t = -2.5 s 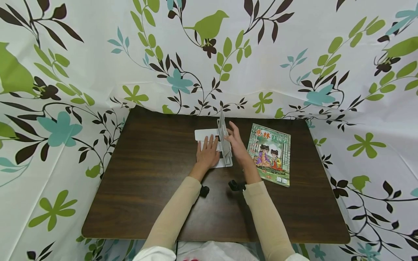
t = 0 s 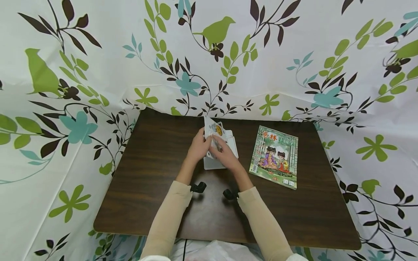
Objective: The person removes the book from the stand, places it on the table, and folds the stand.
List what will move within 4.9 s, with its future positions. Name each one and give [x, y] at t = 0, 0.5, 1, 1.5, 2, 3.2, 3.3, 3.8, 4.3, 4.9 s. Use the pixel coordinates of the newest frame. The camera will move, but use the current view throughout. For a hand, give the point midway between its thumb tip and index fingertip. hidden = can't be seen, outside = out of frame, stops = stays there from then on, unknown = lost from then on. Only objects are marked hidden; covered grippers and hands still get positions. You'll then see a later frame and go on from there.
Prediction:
white folding book stand: [219, 142] [216, 144] [215, 147] [215, 150] [215, 150] [216, 154] stops
left hand: [207, 131] [196, 138] [192, 146] [192, 150] [192, 151] [209, 182] [206, 182] [200, 178] [201, 178] [199, 174]
right hand: [208, 140] [199, 150] [196, 157] [197, 162] [198, 162] [229, 141] [228, 143] [229, 145] [230, 145] [232, 147]

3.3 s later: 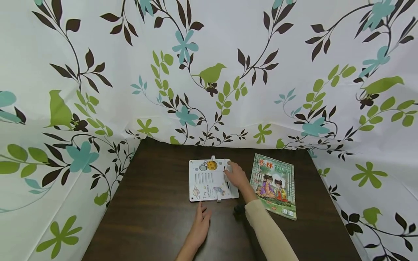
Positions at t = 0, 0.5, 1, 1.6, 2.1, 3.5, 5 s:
left hand: [203, 208] [197, 204] [198, 204] [196, 200] [192, 192] [189, 176] [196, 165]
right hand: [225, 167] [226, 170] [227, 170] [229, 172] [229, 175] [228, 185] [224, 198]

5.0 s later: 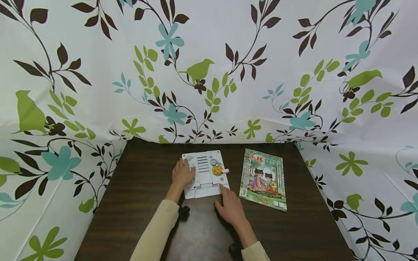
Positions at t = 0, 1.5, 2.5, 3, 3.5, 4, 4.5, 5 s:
left hand: [186, 164] [198, 193] [201, 201] [200, 199] [200, 199] [200, 198] [192, 184] [185, 178]
right hand: [216, 196] [215, 197] [211, 198] [211, 197] [212, 197] [211, 197] [218, 187] [217, 187]

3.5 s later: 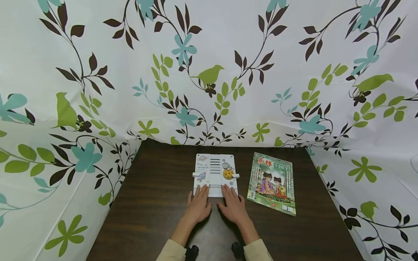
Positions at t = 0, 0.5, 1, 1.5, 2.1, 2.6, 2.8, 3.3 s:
left hand: [208, 198] [207, 197] [200, 183] [194, 178] stops
right hand: [219, 197] [218, 197] [225, 187] [225, 188] [224, 189] [229, 182] [232, 178] [234, 180]

